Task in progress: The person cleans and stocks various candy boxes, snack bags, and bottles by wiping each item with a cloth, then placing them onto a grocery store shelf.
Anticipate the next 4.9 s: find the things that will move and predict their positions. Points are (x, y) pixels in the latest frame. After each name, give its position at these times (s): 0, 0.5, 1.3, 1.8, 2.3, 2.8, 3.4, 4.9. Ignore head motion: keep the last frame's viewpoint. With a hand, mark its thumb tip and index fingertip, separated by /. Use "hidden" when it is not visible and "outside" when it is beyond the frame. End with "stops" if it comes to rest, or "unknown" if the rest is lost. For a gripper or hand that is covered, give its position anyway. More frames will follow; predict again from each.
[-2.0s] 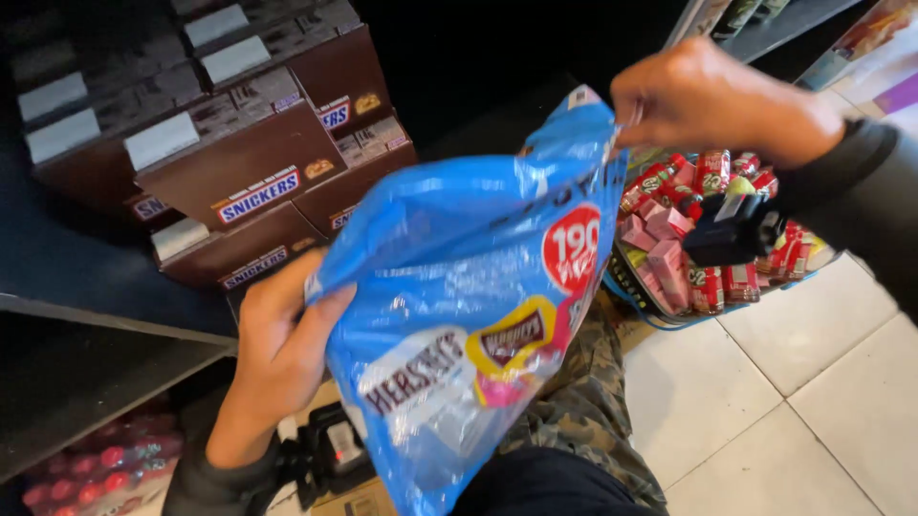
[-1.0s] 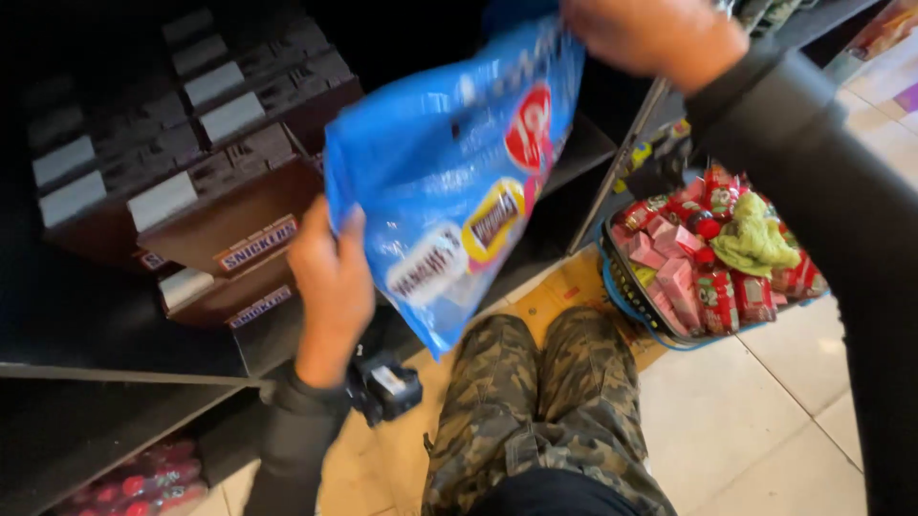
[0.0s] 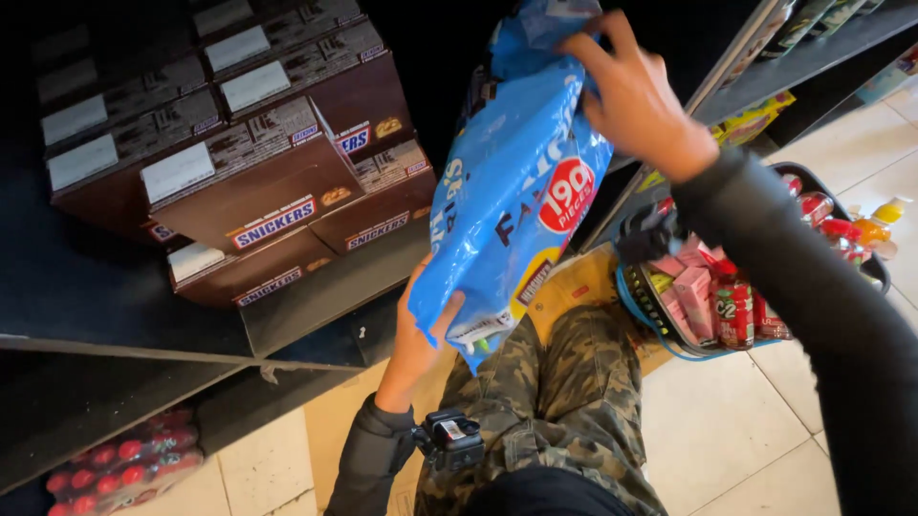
blue Hershey's candy bag: (509, 201) (524, 170) (504, 155) (517, 163) (511, 153) (500, 138) (503, 132) (518, 178)
left hand: (458, 298)/(441, 262) (473, 250)/(461, 208) (447, 225)/(444, 218) (469, 220)/(443, 198) (433, 249)/(426, 251) (435, 229)/(420, 235) (464, 265)/(400, 216) (438, 292)/(411, 237)
right hand: (587, 94)/(563, 45) (564, 227)/(598, 103) (572, 162)/(593, 69) (572, 39)/(530, 9) outside (558, 8)/outside (582, 101)/(595, 52) (738, 281)/(786, 272)

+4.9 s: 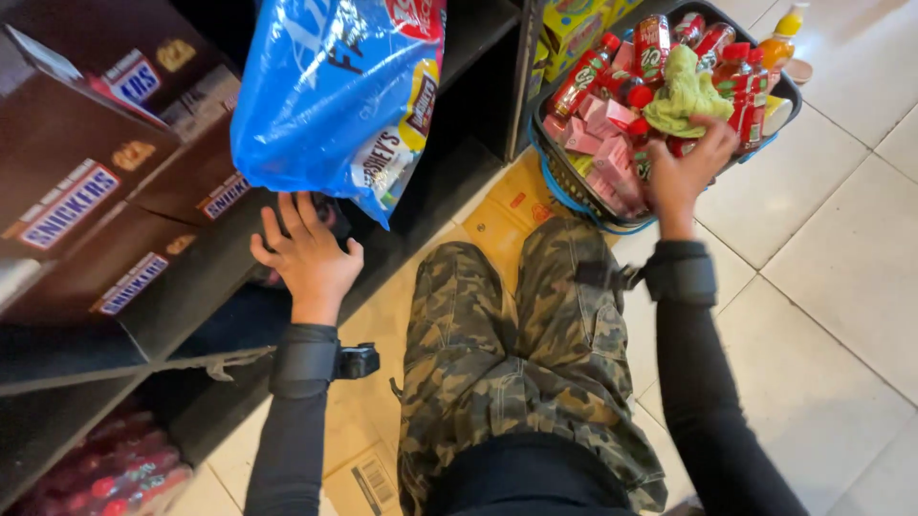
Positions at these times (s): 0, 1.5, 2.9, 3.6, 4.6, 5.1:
light green cloth: (686, 93) (674, 122) (637, 132) (570, 162) (550, 172) (559, 173)
left hand: (352, 240)/(299, 190) (351, 243)/(302, 192) (359, 238)/(304, 192) (349, 225)/(293, 196) (353, 212)/(295, 165) (362, 214)/(307, 168)
right hand: (654, 145)/(695, 120) (640, 155)/(681, 120) (630, 163)/(644, 132) (575, 194)/(581, 155) (564, 187)/(563, 169) (566, 186)/(567, 165)

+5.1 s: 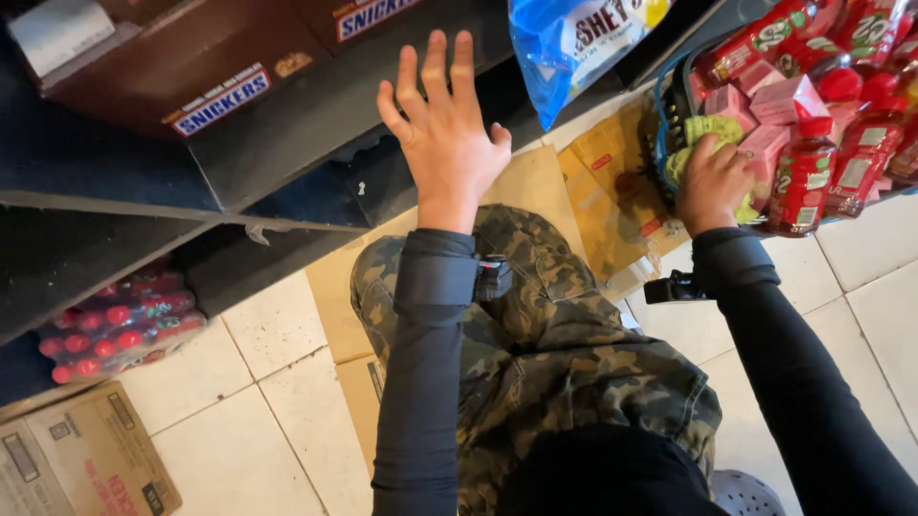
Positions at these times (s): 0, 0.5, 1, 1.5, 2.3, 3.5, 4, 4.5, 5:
light green cloth: (706, 151) (706, 153) (868, 160) (830, 165) (499, 290) (350, 416) (370, 398) (319, 418) (353, 420)
red C2 tea bottle: (803, 178) (803, 178) (790, 169) (775, 159) (468, 283) (426, 376) (405, 347) (371, 297) (351, 287)
left hand: (493, 125)/(462, 35) (486, 127)/(459, 34) (499, 139)/(460, 53) (613, 242)/(609, 232) (432, 323)/(451, 243) (359, 424)/(387, 317) (403, 405)/(382, 331) (346, 364)/(365, 318) (369, 371)/(358, 315)
right hand: (701, 168)/(717, 143) (703, 165)/(725, 144) (833, 211)/(863, 169) (762, 193)/(848, 159) (486, 347)/(497, 327) (352, 455)/(320, 424) (346, 398)/(338, 385) (334, 446)/(318, 438) (369, 443)/(362, 447)

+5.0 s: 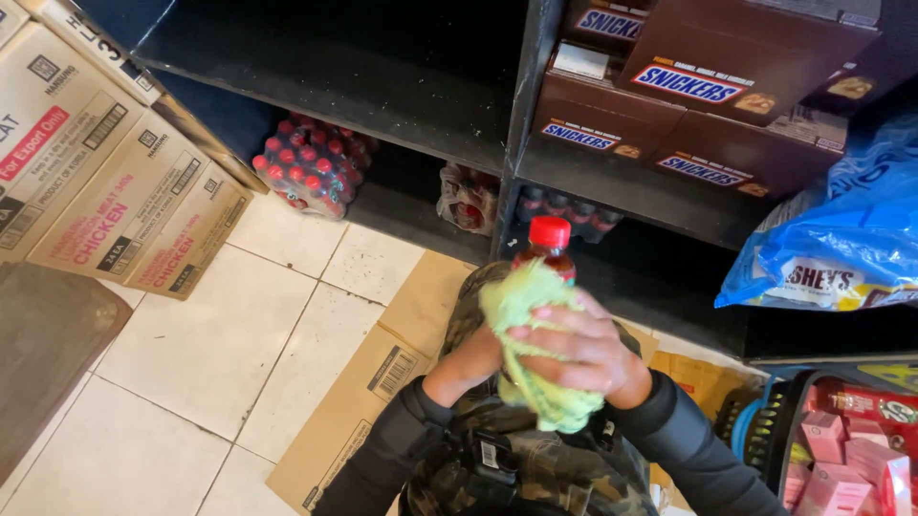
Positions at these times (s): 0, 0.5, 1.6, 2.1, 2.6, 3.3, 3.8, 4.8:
light green cloth: (538, 341) (552, 314) (480, 217) (454, 242) (454, 234) (460, 265) (460, 224) (461, 220)
red C2 tea bottle: (542, 280) (559, 314) (399, 278) (386, 254) (367, 248) (396, 252) (425, 271) (408, 276)
left hand: (538, 330)/(552, 296) (583, 356)/(553, 269) (386, 286)/(398, 235) (363, 261)/(400, 240) (343, 240)/(384, 222) (382, 250)/(402, 231) (416, 262)/(434, 249) (400, 270)/(417, 256)
right hand: (524, 364)/(531, 360) (585, 335)/(556, 300) (519, 169)/(477, 169) (485, 237)/(480, 192) (504, 250)/(478, 213) (467, 266)/(475, 250) (484, 243)/(481, 244) (493, 212)/(491, 219)

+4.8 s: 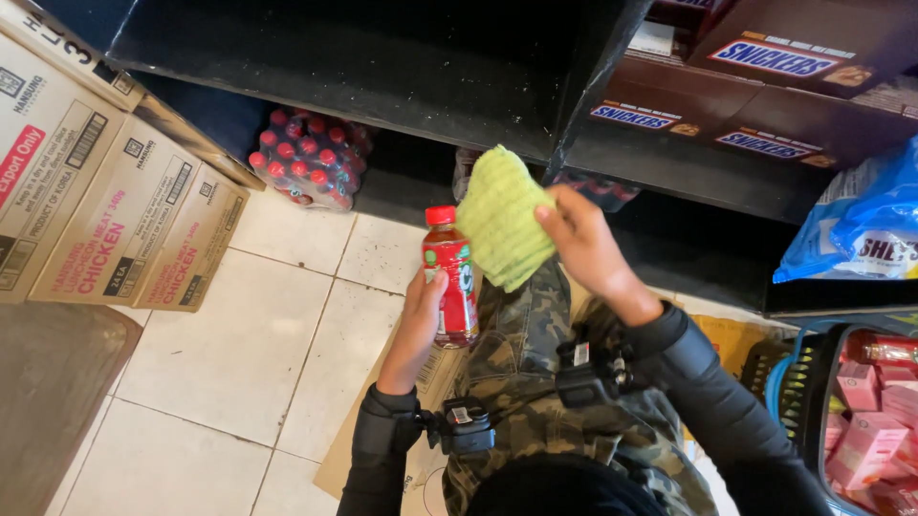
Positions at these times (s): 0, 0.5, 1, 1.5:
light green cloth: (505, 218) (494, 114) (424, 111) (517, 115)
red C2 tea bottle: (449, 280) (402, 296) (368, 319) (338, 349)
left hand: (441, 275)/(455, 258) (387, 293)/(401, 276) (364, 319)/(353, 290) (332, 353)/(320, 326)
right hand: (541, 208)/(537, 215) (481, 154)/(462, 112) (381, 157)/(385, 103) (453, 153)/(469, 107)

